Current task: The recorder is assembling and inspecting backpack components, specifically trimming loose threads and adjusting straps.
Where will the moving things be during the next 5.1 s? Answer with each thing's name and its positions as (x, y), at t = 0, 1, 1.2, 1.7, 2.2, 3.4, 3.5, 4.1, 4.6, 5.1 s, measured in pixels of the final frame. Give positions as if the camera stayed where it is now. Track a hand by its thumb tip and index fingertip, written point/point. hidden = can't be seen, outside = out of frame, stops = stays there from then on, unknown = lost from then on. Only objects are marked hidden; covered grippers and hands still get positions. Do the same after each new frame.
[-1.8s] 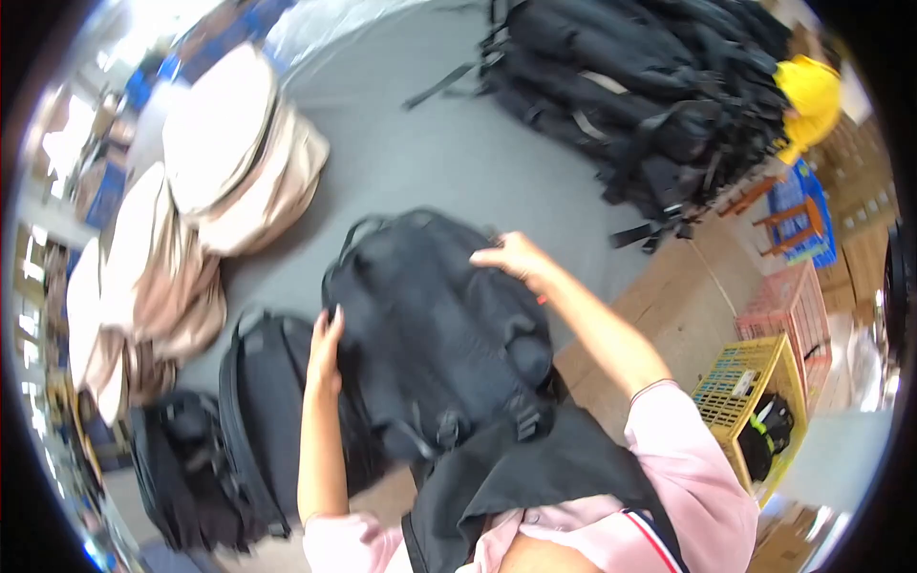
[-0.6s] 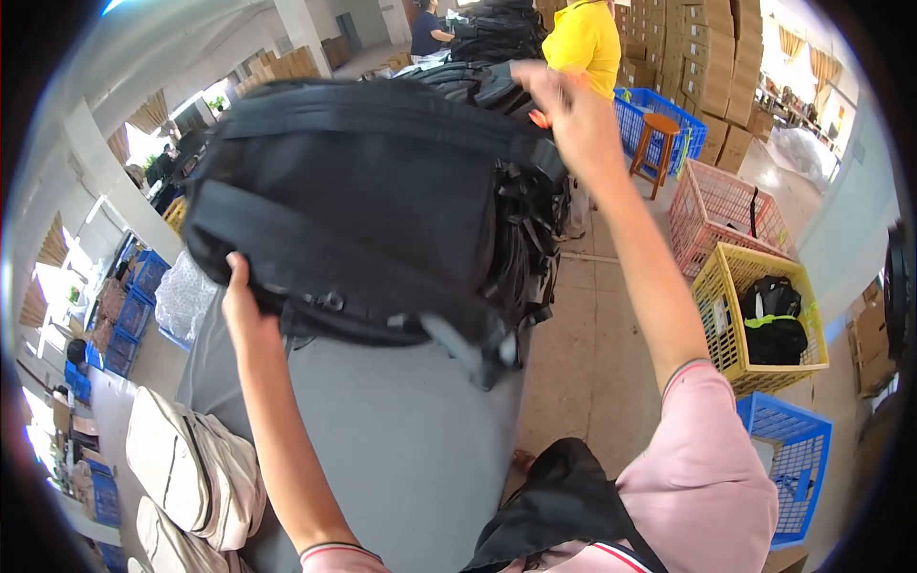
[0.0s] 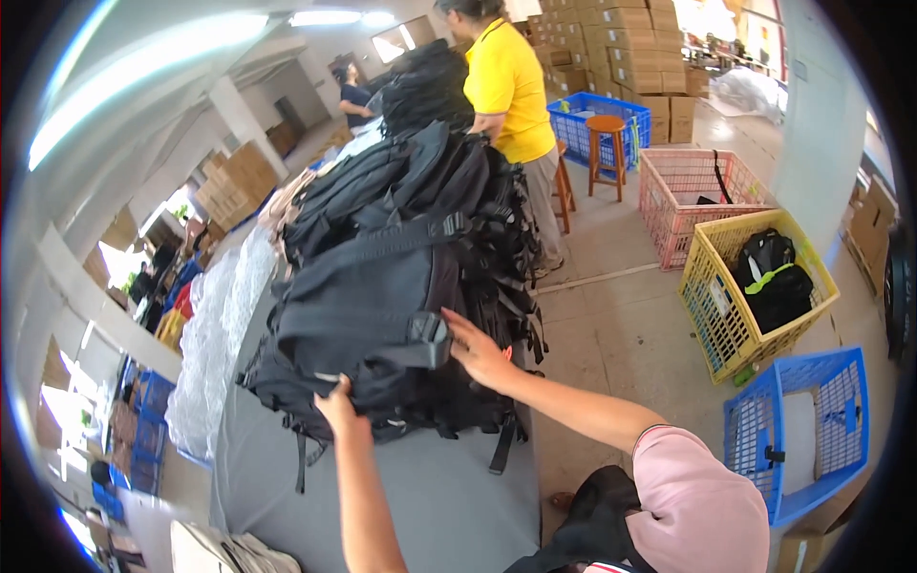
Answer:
thread snips with orange cord: (461, 344) (456, 508) outside (402, 560) (369, 510) (375, 539) stops
right hand: (456, 341)/(447, 322) (435, 507)/(435, 512) outside (394, 571)/(402, 570) (377, 522)/(373, 512) (377, 545)/(372, 538) stops

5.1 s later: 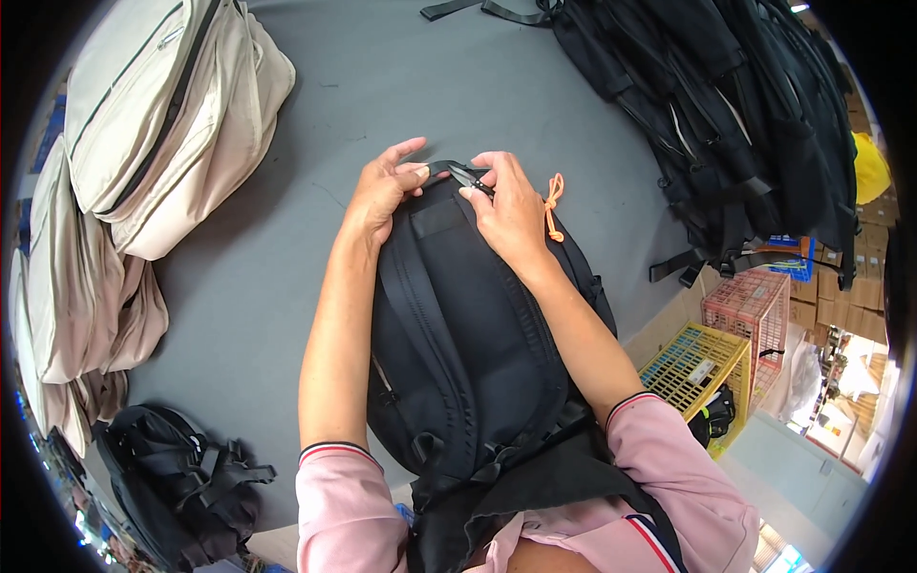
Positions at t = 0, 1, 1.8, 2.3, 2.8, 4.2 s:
black backpack: (479, 332) (465, 326) (467, 328) (462, 347) (465, 382) (462, 380)
thread snips with orange cord: (474, 182) (409, 192) (418, 168) (442, 136) (499, 221) (452, 210)
left hand: (422, 174)/(422, 145) (388, 204)/(386, 173) (390, 202)/(388, 170) (386, 221)/(398, 170) (400, 246)/(412, 195) (395, 240)/(397, 191)
right hand: (470, 190)/(484, 165) (430, 198)/(421, 186) (426, 181)/(424, 169) (416, 165)/(414, 152) (496, 233)/(491, 204) (468, 210)/(448, 199)

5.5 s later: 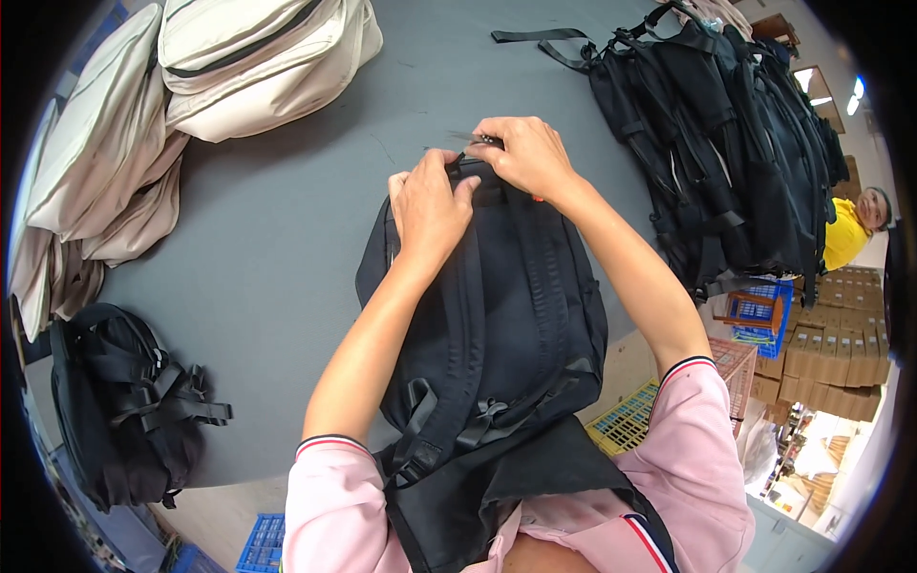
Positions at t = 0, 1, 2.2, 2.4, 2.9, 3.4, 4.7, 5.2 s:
black backpack: (484, 301) (481, 309) (481, 305) (481, 305) (481, 303) (482, 298) (504, 351) (503, 359)
thread snips with orange cord: (481, 139) (458, 163) (503, 164) (501, 159) (529, 137) (515, 181) (581, 290) (578, 293)
left hand: (471, 174)/(452, 161) (445, 174)/(449, 171) (474, 139)/(465, 146) (477, 138)/(467, 145) (454, 136)/(446, 134) (467, 161)/(469, 161) (534, 279)/(537, 247) (532, 289)/(539, 255)
right hand: (472, 152)/(480, 141) (474, 169)/(464, 153) (504, 170)/(509, 155) (508, 166)/(505, 151) (519, 149)/(525, 137) (497, 187)/(506, 190) (579, 301)/(591, 287) (582, 303)/(589, 284)

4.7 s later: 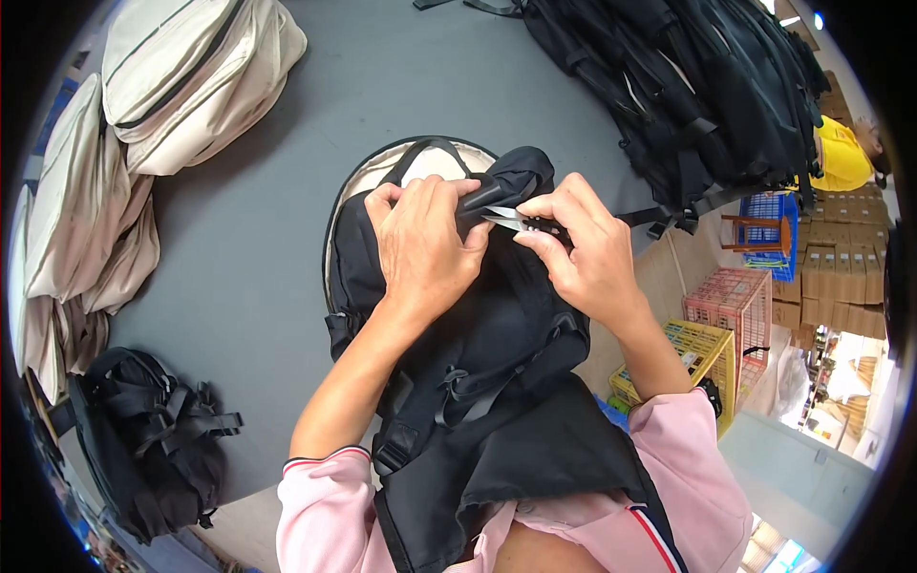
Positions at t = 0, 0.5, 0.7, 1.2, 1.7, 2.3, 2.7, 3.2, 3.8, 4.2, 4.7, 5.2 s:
black backpack: (461, 304) (461, 311) (463, 308) (463, 309) (465, 307) (457, 306) (446, 270) (438, 276) (441, 276) (443, 266) (448, 282) (447, 291)
thread snips with orange cord: (524, 222) (524, 226) (521, 223) (516, 221) (532, 220) (517, 213) (495, 209) (409, 171) (400, 169) (409, 162) (422, 204) (440, 222)
left hand: (480, 223)/(471, 189) (479, 234)/(472, 196) (481, 232)/(472, 198) (484, 233)/(473, 199) (483, 229)/(473, 192) (481, 224)/(467, 187) (388, 208)/(351, 197) (399, 240)/(374, 233) (404, 239)/(382, 248) (399, 241)/(373, 236) (398, 237)/(381, 191) (402, 257)/(392, 212)
right hand: (526, 235)/(535, 217) (532, 237)/(532, 213) (524, 236)/(531, 216) (524, 232)/(528, 210) (531, 231)/(533, 212) (514, 222)/(515, 203) (479, 219)/(479, 202) (391, 179)/(390, 175) (393, 179)/(383, 166) (382, 192)/(386, 160) (401, 226)/(405, 192) (442, 231)/(446, 208)

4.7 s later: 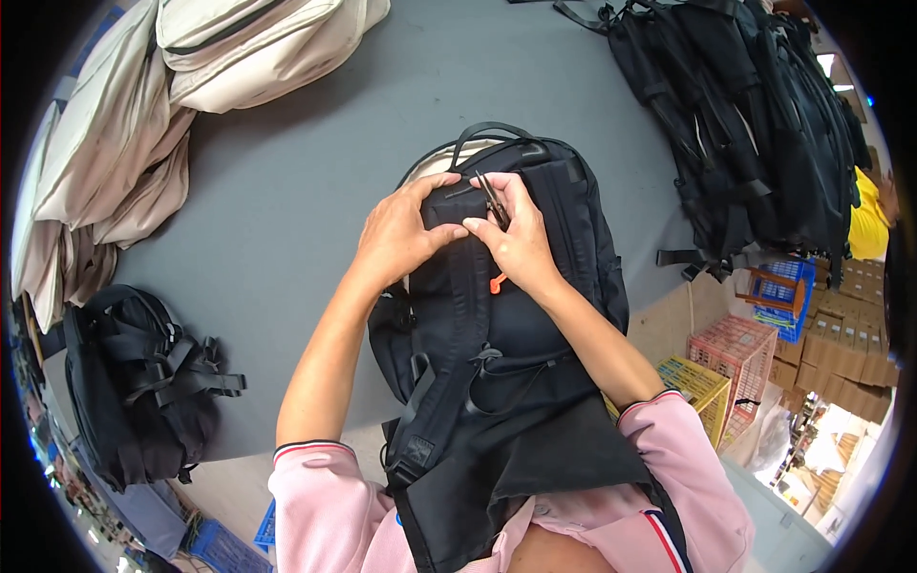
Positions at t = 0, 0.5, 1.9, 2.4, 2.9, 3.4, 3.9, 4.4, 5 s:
black backpack: (499, 284) (495, 292) (497, 295) (496, 265) (519, 282) (488, 272) (490, 275) (496, 284) (498, 265)
thread snips with orange cord: (493, 201) (512, 225) (500, 222) (616, 218) (681, 202) (625, 159) (621, 158) (461, 212) (532, 143)
left hand: (462, 229)/(452, 177) (458, 249)/(461, 202) (456, 249)/(457, 201) (420, 225)/(402, 206) (362, 175)/(358, 175) (367, 125)/(377, 132) (349, 167)/(361, 174) (417, 114)/(450, 131) (479, 177)/(487, 144)
right hand: (468, 218)/(478, 184) (512, 234)/(521, 213) (505, 228)/(505, 214) (593, 217)/(607, 209) (654, 209)/(642, 191) (600, 168)/(596, 156) (593, 167)/(593, 155) (438, 241)/(452, 230) (527, 150)/(523, 141)

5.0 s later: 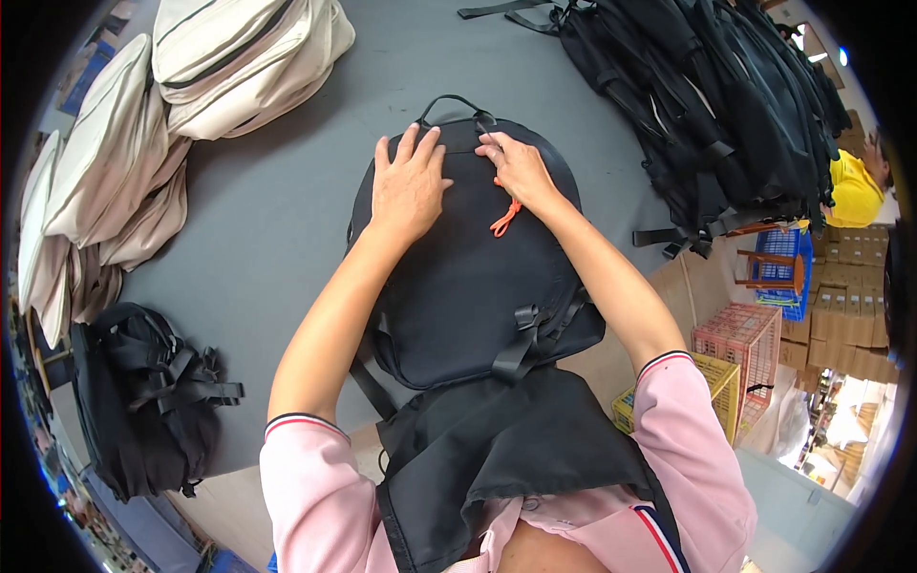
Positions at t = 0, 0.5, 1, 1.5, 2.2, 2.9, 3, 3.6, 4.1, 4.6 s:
black backpack: (470, 258) (470, 258) (471, 262) (480, 276) (479, 284) (473, 284) (467, 277) (456, 268) (469, 268) (495, 281)
thread snips with orange cord: (491, 142) (472, 185) (503, 147) (488, 131) (510, 182) (497, 192) (508, 192) (377, 296) (428, 275) (519, 328)
left hand: (442, 177)/(447, 146) (439, 185)/(438, 148) (478, 174)/(461, 131) (479, 194)/(468, 162) (484, 212)/(446, 200) (477, 206)/(446, 186) (439, 189)/(419, 148) (363, 409)/(353, 395) (474, 369)/(463, 342) (472, 353)/(461, 316)
right hand: (487, 148)/(484, 142) (488, 185)/(476, 168) (502, 159)/(491, 146) (493, 138)/(479, 118) (507, 198)/(512, 175) (495, 204)/(501, 189) (504, 206)/(512, 185) (365, 320)/(350, 302) (426, 298)/(410, 290) (512, 338)/(524, 310)

